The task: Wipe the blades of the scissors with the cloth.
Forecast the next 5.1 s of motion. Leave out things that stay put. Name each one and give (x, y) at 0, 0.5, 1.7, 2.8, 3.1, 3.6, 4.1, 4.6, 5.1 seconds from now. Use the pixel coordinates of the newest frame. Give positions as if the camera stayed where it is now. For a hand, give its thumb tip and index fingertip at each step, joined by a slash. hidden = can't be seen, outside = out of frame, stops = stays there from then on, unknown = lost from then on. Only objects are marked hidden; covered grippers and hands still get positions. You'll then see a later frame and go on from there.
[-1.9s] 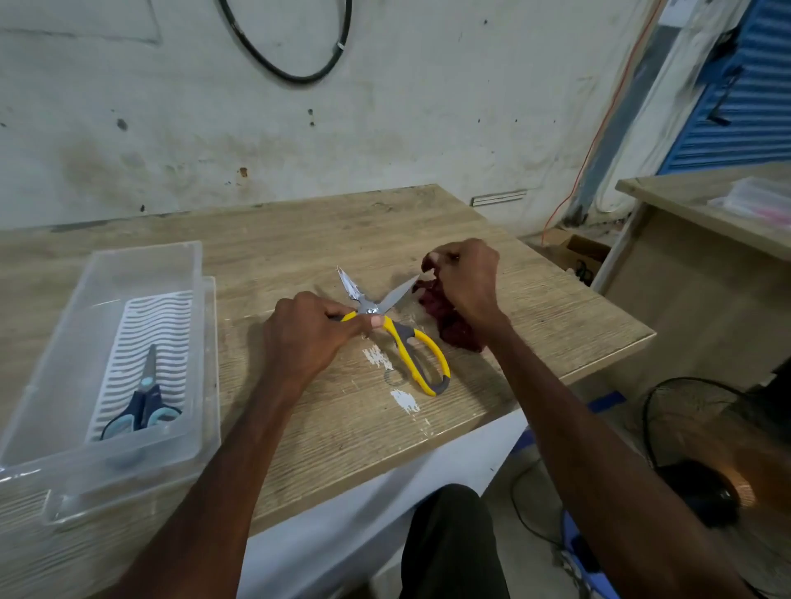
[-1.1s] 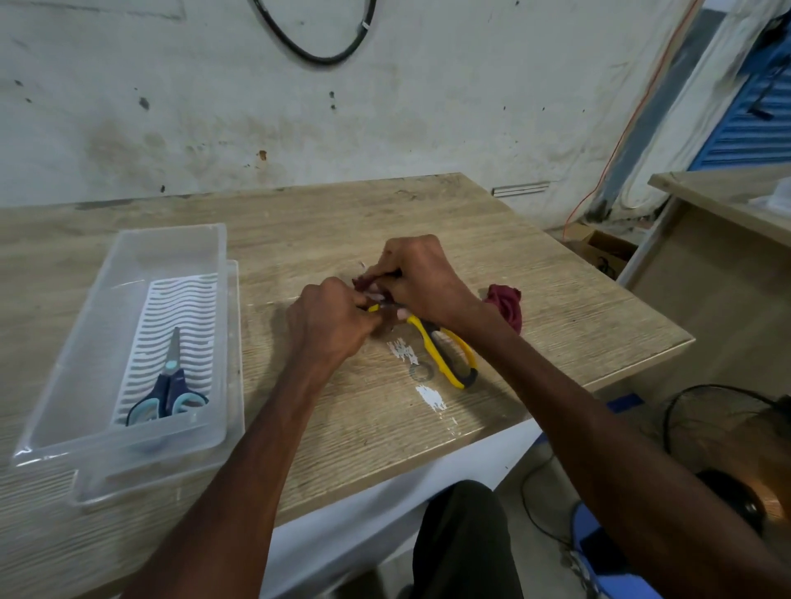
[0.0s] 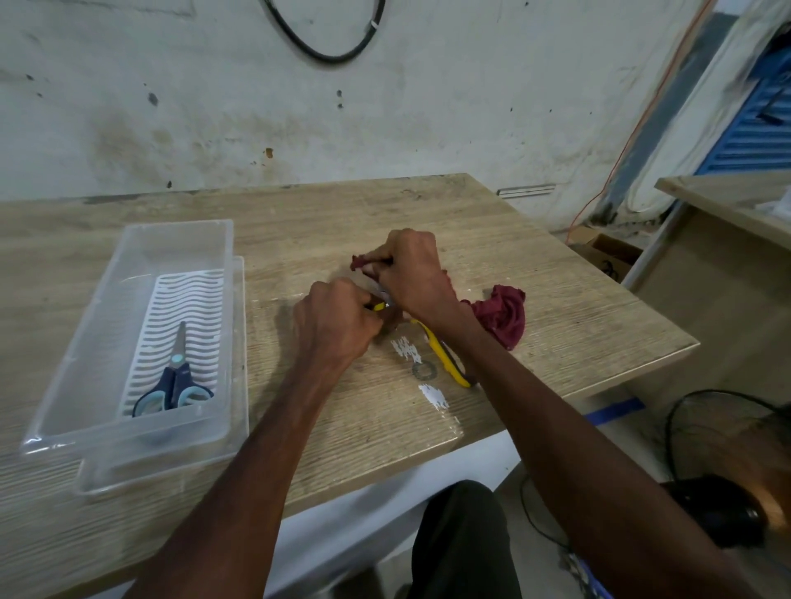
maroon cloth: (498, 315) (499, 314) (505, 299) (492, 312) (503, 301) (503, 299) (499, 297) (489, 293) (481, 297)
left hand: (397, 301)/(378, 302) (389, 300)/(381, 294) (421, 298)/(391, 301) (381, 300)/(374, 297) (409, 293)/(384, 297) (413, 295)/(380, 306) (420, 299)/(386, 305) (422, 299)/(388, 299) (396, 293)/(377, 295)
right hand: (373, 266)/(364, 255) (389, 281)/(383, 271) (390, 273)/(384, 261) (366, 270)/(367, 264) (384, 281)/(382, 273) (371, 273)/(373, 261) (359, 265)/(366, 253) (369, 230)/(377, 223) (363, 265)/(362, 258)

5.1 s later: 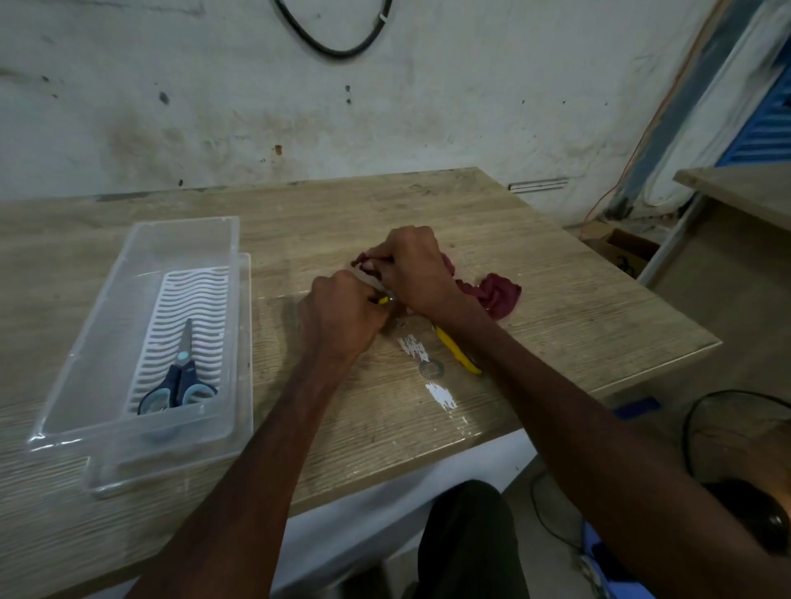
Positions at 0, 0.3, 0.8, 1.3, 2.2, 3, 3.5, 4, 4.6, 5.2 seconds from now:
yellow-handled scissors: (389, 296) (397, 300) (392, 300) (406, 300) (410, 300) (396, 302) (396, 304) (392, 299) (391, 301) (406, 302)
maroon cloth: (491, 294) (498, 292) (490, 296) (498, 294) (505, 286) (500, 290) (493, 292) (493, 291) (496, 294) (487, 294)
left hand: (402, 290)/(384, 292) (412, 293)/(389, 296) (401, 292)/(378, 291) (425, 295)/(393, 299) (421, 298)/(398, 292) (413, 290)/(392, 293) (415, 295)/(395, 294) (410, 294)/(391, 293) (389, 297)/(379, 294) (424, 294)/(395, 302)
right hand: (370, 262)/(369, 255) (386, 275)/(379, 266) (369, 264)/(377, 255) (373, 260)/(376, 251) (396, 264)/(391, 260) (397, 284)/(386, 280) (382, 267)/(375, 263) (383, 276)/(374, 270) (390, 282)/(382, 278) (366, 256)/(372, 254)

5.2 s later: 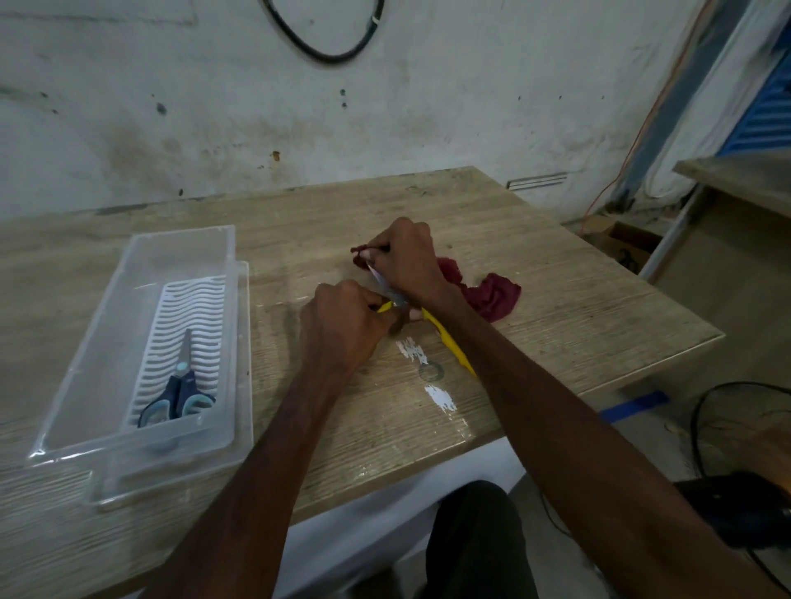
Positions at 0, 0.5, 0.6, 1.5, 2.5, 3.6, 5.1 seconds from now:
maroon cloth: (484, 294) (499, 292) (494, 294) (493, 295) (502, 294) stops
left hand: (420, 296)/(392, 304) (410, 294)/(392, 288) (408, 293)/(390, 295) (398, 296)/(381, 295) (406, 297)/(391, 295) (417, 302)/(402, 298) (396, 308)/(389, 298)
right hand: (362, 260)/(369, 258) (396, 286)/(391, 284) (381, 270)/(378, 268) (394, 292)/(394, 288) (410, 306)/(409, 300) (404, 296)/(400, 282) (400, 280)/(399, 276)

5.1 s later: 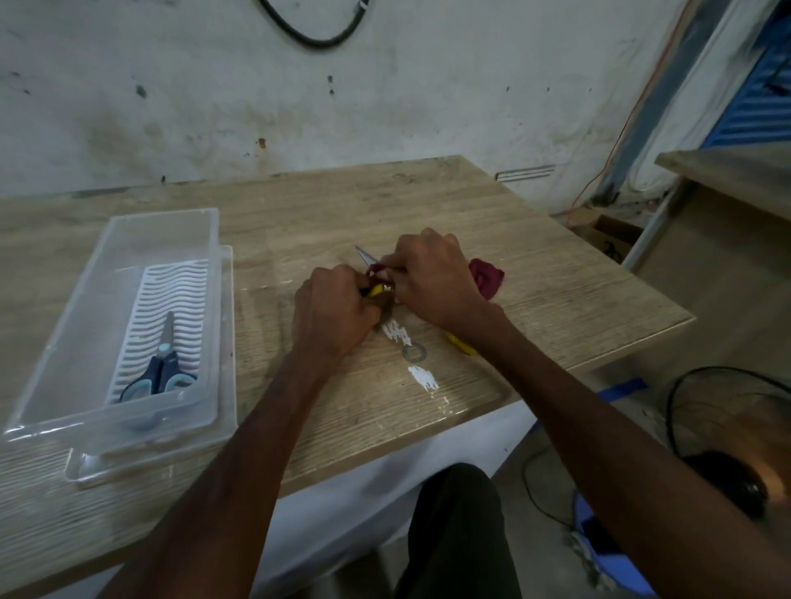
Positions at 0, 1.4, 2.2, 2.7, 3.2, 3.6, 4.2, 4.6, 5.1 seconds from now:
yellow-handled scissors: (386, 288) (387, 284) (375, 284) (385, 279) (394, 284) (390, 284) (372, 244) (324, 251) (332, 247)
maroon cloth: (484, 278) (482, 278) (479, 277) (485, 276) (434, 294) (489, 278) (464, 277) (494, 278) (463, 282)
left hand: (381, 292)/(374, 283) (389, 285)/(372, 280) (379, 289)/(373, 290) (384, 282)/(373, 288) (400, 280)/(381, 288) (397, 279)/(374, 288) (362, 250)/(353, 245) (336, 238)/(349, 256) (342, 223)/(369, 234)
right hand: (384, 264)/(384, 260) (393, 262)/(393, 268) (383, 266)/(396, 271) (394, 289)/(398, 282) (414, 268)/(411, 258) (400, 282)/(416, 287) (473, 217)/(477, 221) (411, 231)/(413, 217) (362, 233)/(363, 235)

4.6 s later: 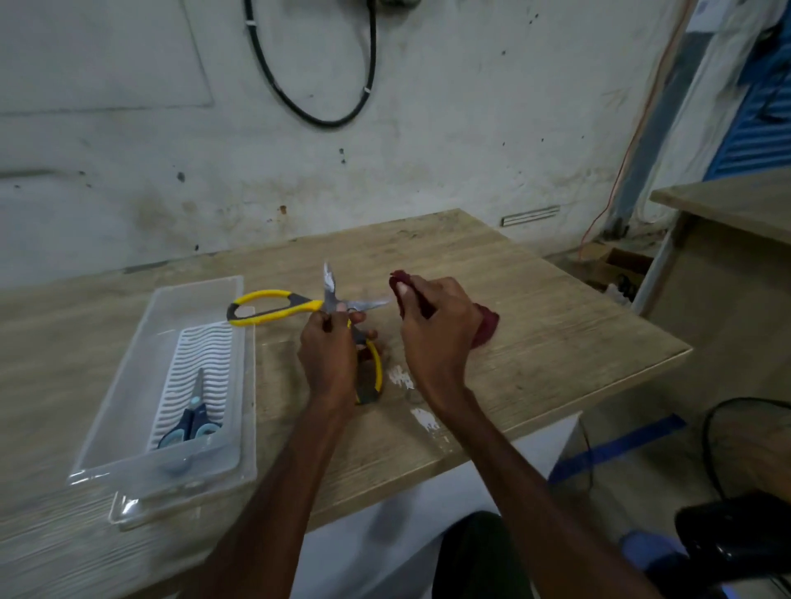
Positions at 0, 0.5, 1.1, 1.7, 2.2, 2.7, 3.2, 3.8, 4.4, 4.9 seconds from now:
yellow-handled scissors: (332, 308) (340, 303) (355, 314) stops
maroon cloth: (482, 322) (458, 327) (470, 323) (464, 327) (475, 323) (465, 327) (464, 328) (466, 326) (467, 327) (414, 328)
left hand: (341, 295)/(355, 310) (348, 282)/(372, 289) (361, 298)/(376, 311) (352, 301)/(375, 326) (349, 304)/(366, 325) (350, 304)/(360, 326) (351, 302)/(368, 327) (348, 303)/(366, 325) (352, 304)/(362, 327) (348, 305)/(359, 329)
right hand: (405, 286)/(406, 273) (365, 289)/(366, 290) (393, 291)/(399, 306) (373, 301)/(373, 302) (381, 299)/(379, 298) (384, 325)/(390, 330) (376, 305)/(384, 320) (378, 313)/(387, 323) (382, 315)/(391, 326) (417, 317)/(425, 329)

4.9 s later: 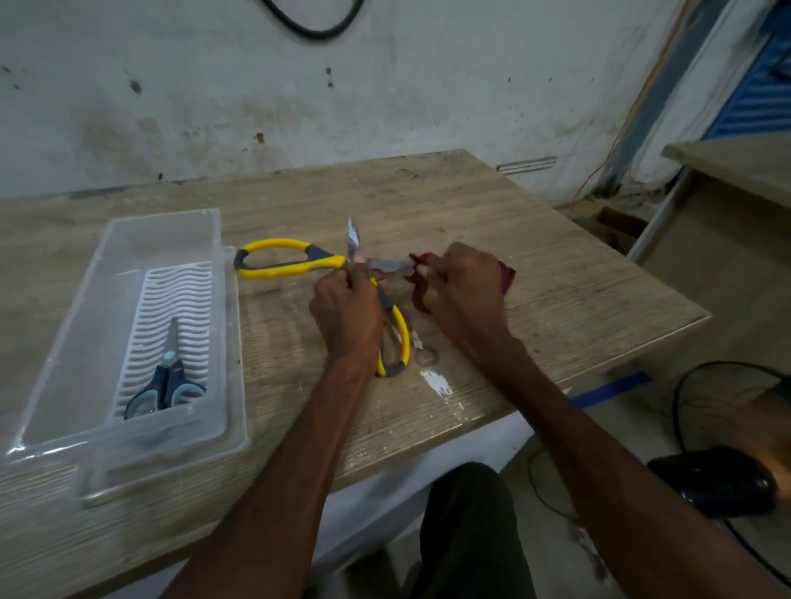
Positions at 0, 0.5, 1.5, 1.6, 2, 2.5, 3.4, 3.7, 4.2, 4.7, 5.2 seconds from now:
maroon cloth: (424, 282) (493, 279) (488, 278) (484, 280) (487, 281) (493, 277) (481, 282) (478, 283) (480, 283) (485, 281) (418, 288)
right hand: (429, 268)/(436, 283) (392, 253)/(400, 253) (398, 281)/(386, 262) (393, 289)/(377, 256) (395, 300)/(383, 254) (397, 271)/(393, 246) (369, 249)/(369, 248) (372, 248)/(369, 248) (371, 254)/(373, 255) (387, 249)/(388, 256) (419, 249)/(418, 241)

